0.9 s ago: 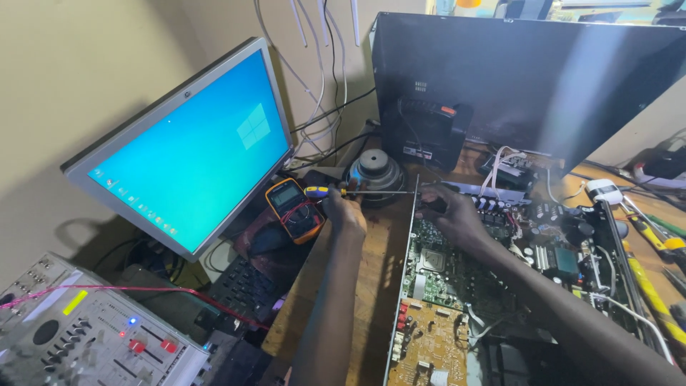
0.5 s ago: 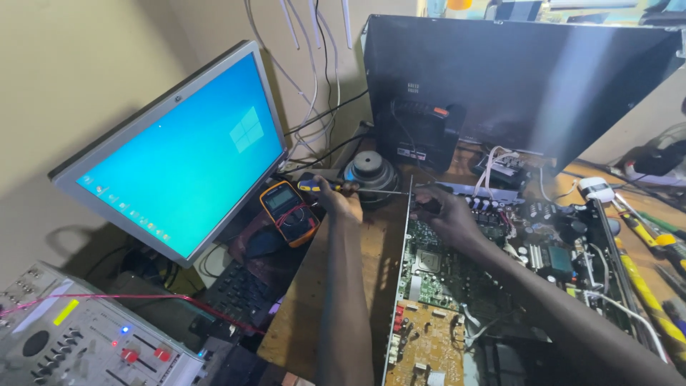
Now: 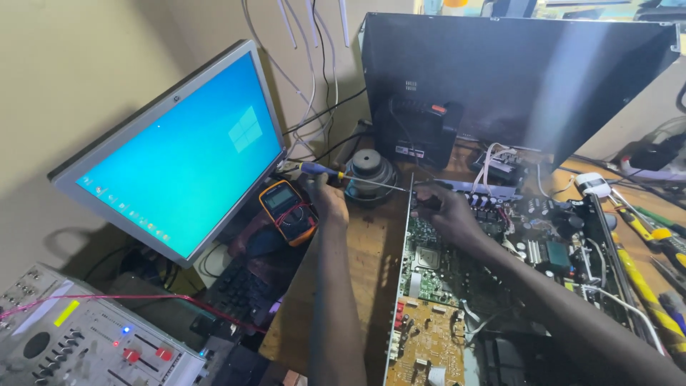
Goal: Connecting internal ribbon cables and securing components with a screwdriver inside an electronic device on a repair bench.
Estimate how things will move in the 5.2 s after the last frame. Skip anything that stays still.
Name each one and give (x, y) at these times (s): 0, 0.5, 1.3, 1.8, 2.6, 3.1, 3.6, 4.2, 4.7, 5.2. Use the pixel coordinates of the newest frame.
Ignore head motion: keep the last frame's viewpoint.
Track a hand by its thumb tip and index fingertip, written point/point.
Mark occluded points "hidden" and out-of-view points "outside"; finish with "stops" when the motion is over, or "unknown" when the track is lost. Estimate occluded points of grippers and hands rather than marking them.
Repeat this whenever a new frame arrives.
blue and yellow screwdriver: (350, 178) (349, 177) (352, 176) (353, 177) (340, 197) stops
left hand: (325, 167)/(313, 166) (332, 166)/(325, 167) (334, 166)/(318, 162) (333, 165)/(324, 164) (326, 184)/(311, 186) (327, 185)/(313, 189) (327, 186)/(315, 190) (327, 188)/(316, 191) (328, 188)/(317, 191) (323, 182)/(322, 190)
right hand: (414, 216)/(413, 194) (412, 216)/(413, 195) (412, 215)/(414, 195) (411, 217)/(415, 196) (409, 203)/(412, 192) (407, 199)/(414, 189) (407, 201)/(413, 189) (408, 202)/(414, 190) (407, 202)/(414, 189) (402, 205)/(413, 191)

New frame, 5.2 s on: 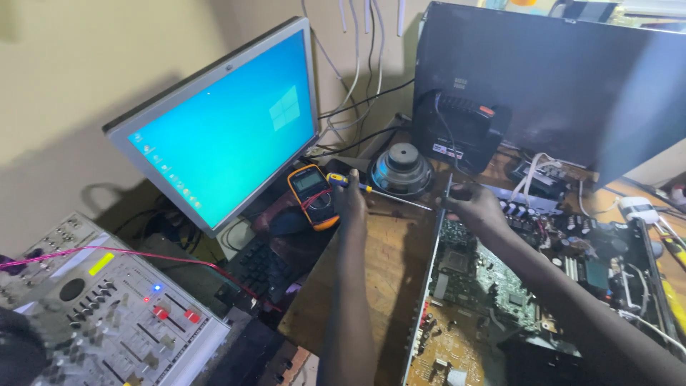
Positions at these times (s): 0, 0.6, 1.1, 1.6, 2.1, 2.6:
left hand: (359, 170)/(355, 177) (348, 171)/(338, 173) (346, 170)/(338, 178) (345, 166)/(334, 171) (338, 170)/(335, 171) (342, 171)/(337, 173)

